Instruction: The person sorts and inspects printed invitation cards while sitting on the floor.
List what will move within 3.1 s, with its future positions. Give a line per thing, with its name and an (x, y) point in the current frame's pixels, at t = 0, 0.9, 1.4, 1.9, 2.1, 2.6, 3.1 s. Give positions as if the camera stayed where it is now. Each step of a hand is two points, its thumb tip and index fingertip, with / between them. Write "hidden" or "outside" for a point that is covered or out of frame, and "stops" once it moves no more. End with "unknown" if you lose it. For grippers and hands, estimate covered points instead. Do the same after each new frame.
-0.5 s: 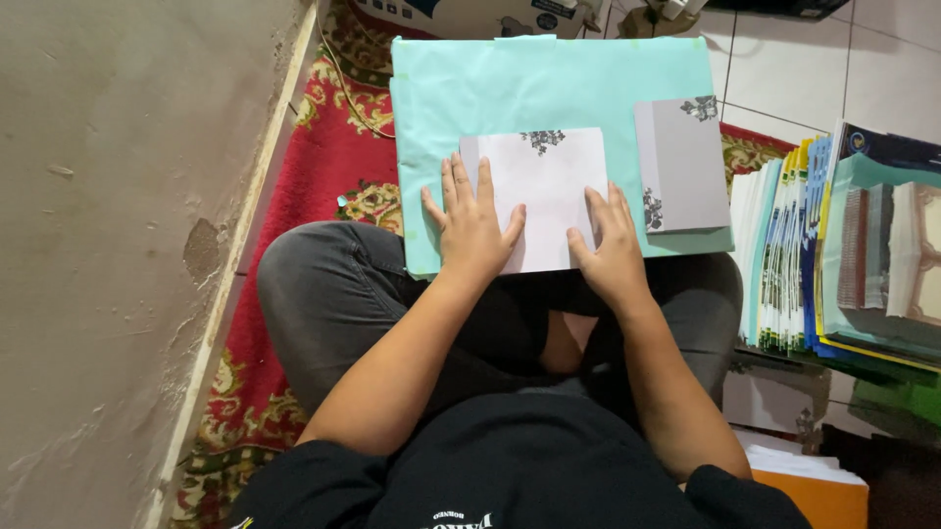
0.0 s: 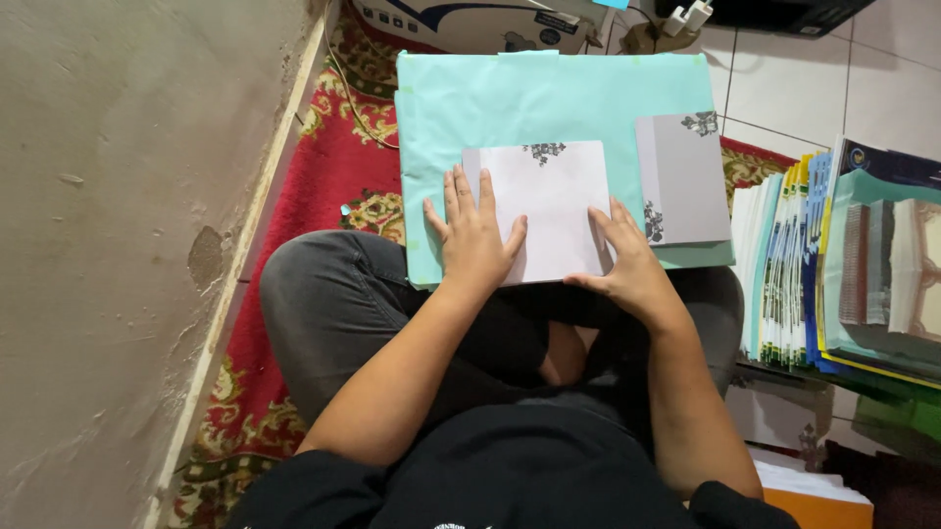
left hand: (525, 218)/(484, 174) (531, 222)/(490, 172) (527, 219)/(489, 172) (561, 185)/(552, 143) (563, 250)/(560, 203) (565, 217)/(558, 173) (567, 174)/(557, 131)
right hand: (564, 284)/(590, 210) (544, 217)/(532, 177) (562, 224)/(546, 180) (572, 202)/(572, 159) stops

